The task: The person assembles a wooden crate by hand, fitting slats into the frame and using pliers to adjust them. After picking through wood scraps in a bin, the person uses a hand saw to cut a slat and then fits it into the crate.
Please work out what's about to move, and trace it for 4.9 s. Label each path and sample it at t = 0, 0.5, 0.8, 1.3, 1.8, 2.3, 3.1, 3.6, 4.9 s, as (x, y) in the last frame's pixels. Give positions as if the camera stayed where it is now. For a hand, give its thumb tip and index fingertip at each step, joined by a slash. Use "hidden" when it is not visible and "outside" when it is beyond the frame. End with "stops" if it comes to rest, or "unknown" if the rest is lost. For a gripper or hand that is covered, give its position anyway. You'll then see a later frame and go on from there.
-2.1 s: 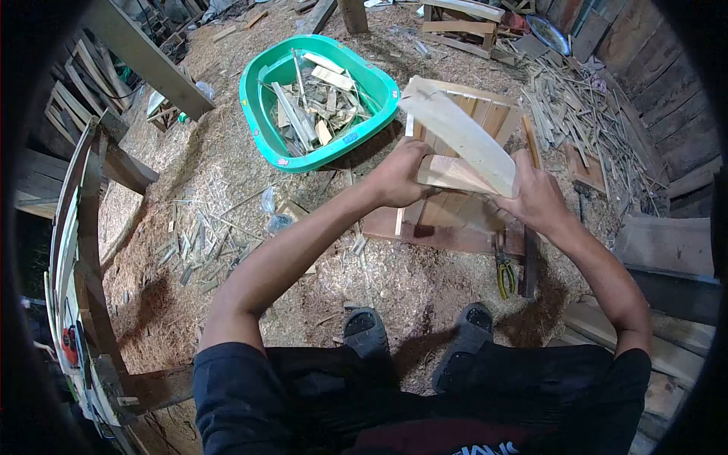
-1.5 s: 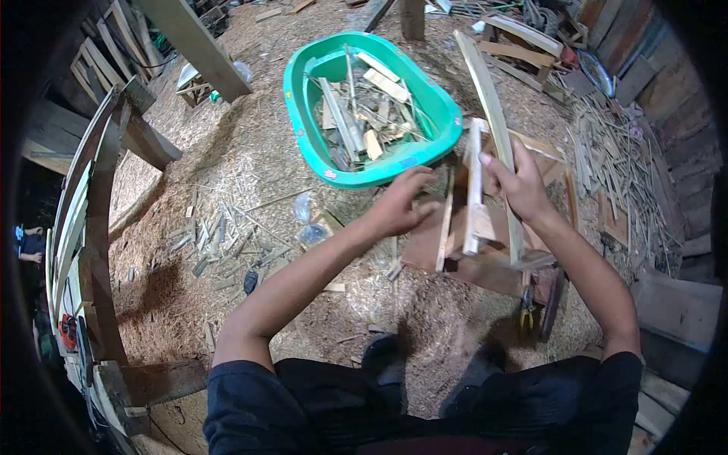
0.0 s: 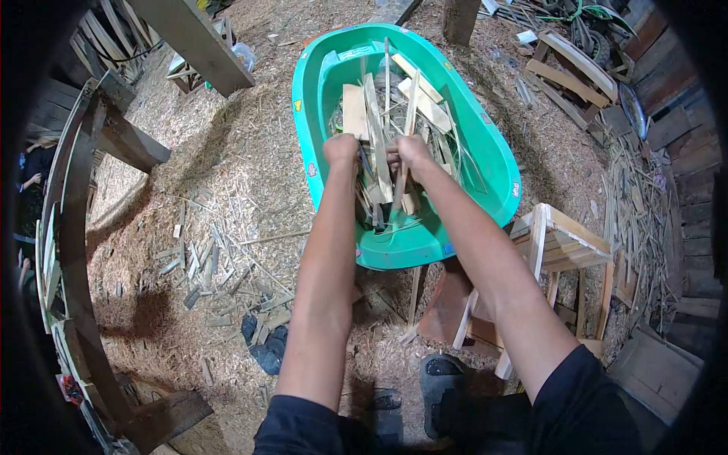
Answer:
pale wooden slat: (406, 139) (419, 157) stops
wide light wooden slat: (377, 134) (400, 64) (513, 59) (578, 342) (564, 357) (570, 362) (567, 360) (567, 355) (658, 292)
left hand: (347, 137)/(350, 139) (384, 134)/(390, 126) (498, 180)/(500, 153) (585, 323)/(582, 298) (520, 374)/(549, 347) (526, 382)/(552, 345) (519, 377)/(533, 338) (518, 373)/(534, 337) (522, 331)/(519, 317)
right hand: (393, 141)/(388, 146) (418, 88)/(413, 95) (534, 98)/(526, 91) (594, 344)/(595, 327) (609, 334)/(601, 321) (588, 373)/(602, 344) (587, 375)/(601, 347) (613, 352)/(612, 330) (674, 318)/(667, 309)

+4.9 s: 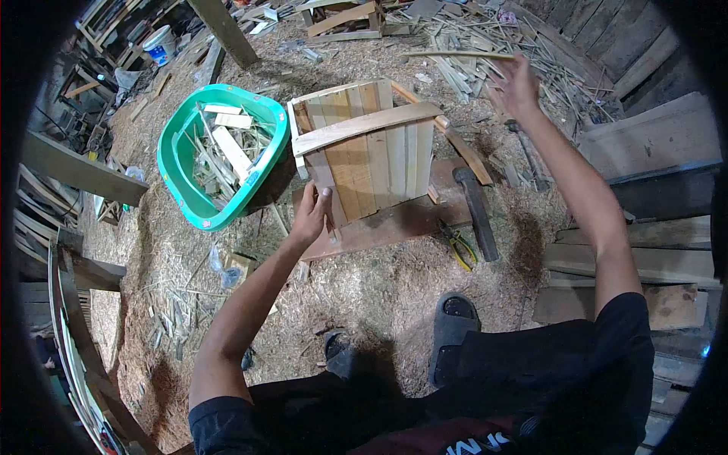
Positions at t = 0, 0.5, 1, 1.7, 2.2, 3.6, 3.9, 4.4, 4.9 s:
wide light wooden slat: (464, 55) (499, 81) (448, 173) (505, 169) (499, 102) (355, 128) (356, 133) (352, 128) (352, 127)
slatted wooden crate frame: (370, 154) (369, 152) (363, 144) (368, 175) (364, 196) stops
left hand: (327, 189)/(328, 185) (325, 187)/(330, 197) (314, 160)/(326, 166) (227, 109)/(291, 122) (253, 115)/(305, 135) (275, 141)/(280, 125) (285, 147)/(263, 109) (296, 163)/(273, 115) (294, 162)/(275, 120)
right hand: (513, 50)/(504, 56) (528, 47)/(519, 47) (422, 146)/(415, 130) (434, 99)/(433, 107) (445, 30)/(454, 42) (431, 151)/(420, 97) (430, 148)/(418, 95) stops

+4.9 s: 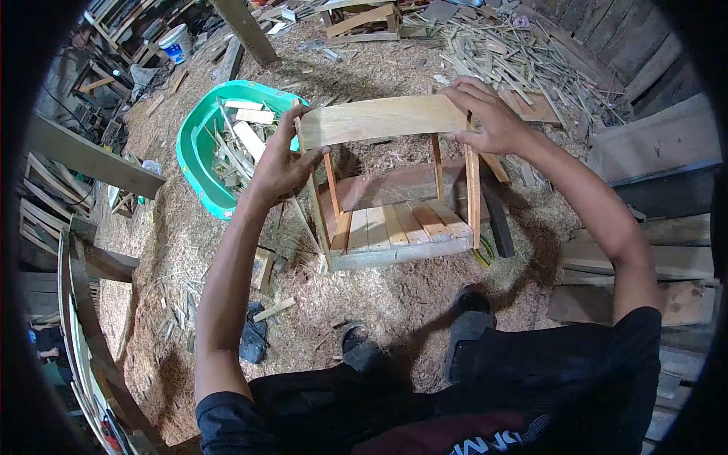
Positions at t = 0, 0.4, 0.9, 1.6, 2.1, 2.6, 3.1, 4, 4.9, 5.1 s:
right hand: (456, 137)/(444, 92) (453, 142)/(451, 75) (455, 135)/(453, 92) (453, 135)/(451, 91) (455, 134)/(454, 93) (454, 136)/(453, 92) (457, 139)/(454, 83) (456, 133)/(452, 90) stops

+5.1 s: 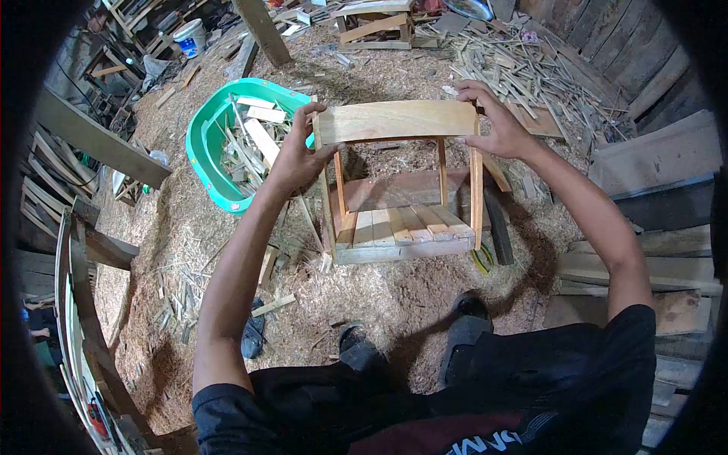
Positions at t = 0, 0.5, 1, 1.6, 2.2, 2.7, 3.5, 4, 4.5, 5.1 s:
wide light wooden slat: (396, 119) (397, 121) (397, 120) (398, 119) (391, 101) (389, 96) (393, 101) (397, 118) stops
slatted wooden crate frame: (399, 185) (400, 186) (400, 185) (399, 185) (396, 169) (394, 160) (395, 169) (399, 185) stops
left hand: (340, 146)/(322, 108) (341, 146)/(324, 109) (341, 145)/(324, 109) (342, 143)/(324, 106) (345, 119)/(329, 91) (345, 114)/(330, 86) (344, 122)/(327, 90) (340, 140)/(323, 102) (340, 145)/(323, 103) (343, 147)/(323, 104)
right hand: (462, 141)/(462, 100) (467, 139)/(461, 100) (462, 140)/(462, 101) (461, 139)/(461, 98) (448, 120)/(445, 86) (440, 112)/(436, 81) (445, 118)/(446, 85) (457, 136)/(459, 97) (459, 139)/(459, 99) (462, 139)/(457, 99)

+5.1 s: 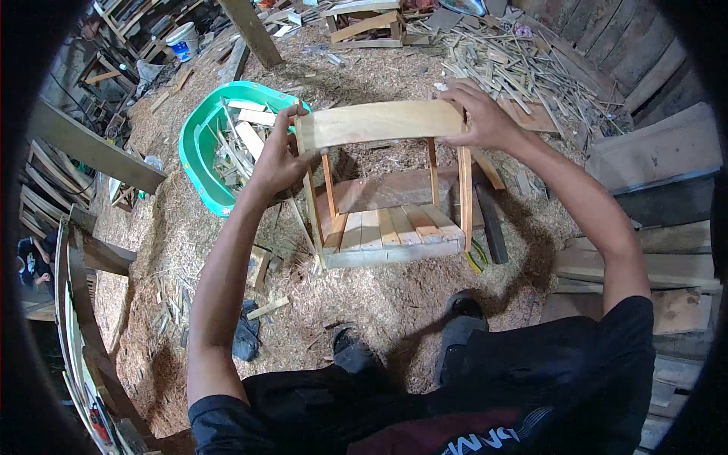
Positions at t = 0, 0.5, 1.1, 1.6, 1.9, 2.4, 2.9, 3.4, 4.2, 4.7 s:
wide light wooden slat: (380, 121) (385, 143) (379, 108) (379, 98) (379, 102) (309, 48) hidden hidden hidden hidden
slatted wooden crate frame: (386, 189) (388, 201) (385, 178) (380, 163) (378, 159) (373, 148) stops
left hand: (326, 151)/(305, 108) (322, 176)/(300, 135) (327, 133)/(308, 98) (337, 116)/(324, 95) (338, 126)/(327, 107) (260, 93)/(241, 73) unknown
right hand: (449, 139)/(442, 97) (459, 173)/(458, 99) (440, 126)/(439, 86) (421, 109)/(418, 83) (421, 111)/(419, 89) (373, 18)/(372, 20) unknown

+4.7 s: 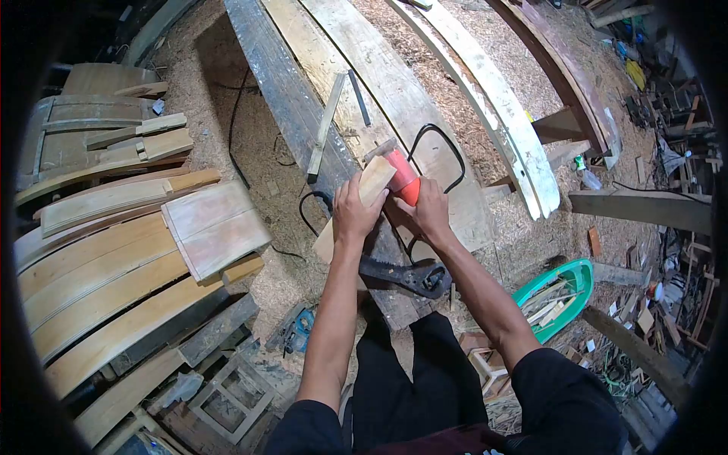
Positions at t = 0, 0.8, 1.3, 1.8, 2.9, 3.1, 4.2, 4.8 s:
wide light wooden slat: (354, 209) (325, 151) (340, 222) (362, 274) (444, 239) stops
red corded trim router: (400, 177) (371, 78) (376, 91) stops
dark hand saw: (398, 274) (398, 274) (393, 272) (417, 262) (487, 252) (486, 248) (486, 247) (493, 260)
left hand: (385, 191)/(359, 173) (358, 132)/(334, 112) (372, 217)/(357, 187) (392, 273)/(380, 245) (475, 243)/(484, 228) (475, 242)/(485, 229) (478, 241)/(482, 220) (476, 242)/(480, 220)
right hand: (398, 202)/(419, 182) (363, 98)/(389, 87) (407, 280)/(414, 271) (422, 288)/(431, 274) (489, 288)/(493, 282) (489, 285)/(493, 280) (491, 284)/(494, 280) (501, 291)/(499, 284)

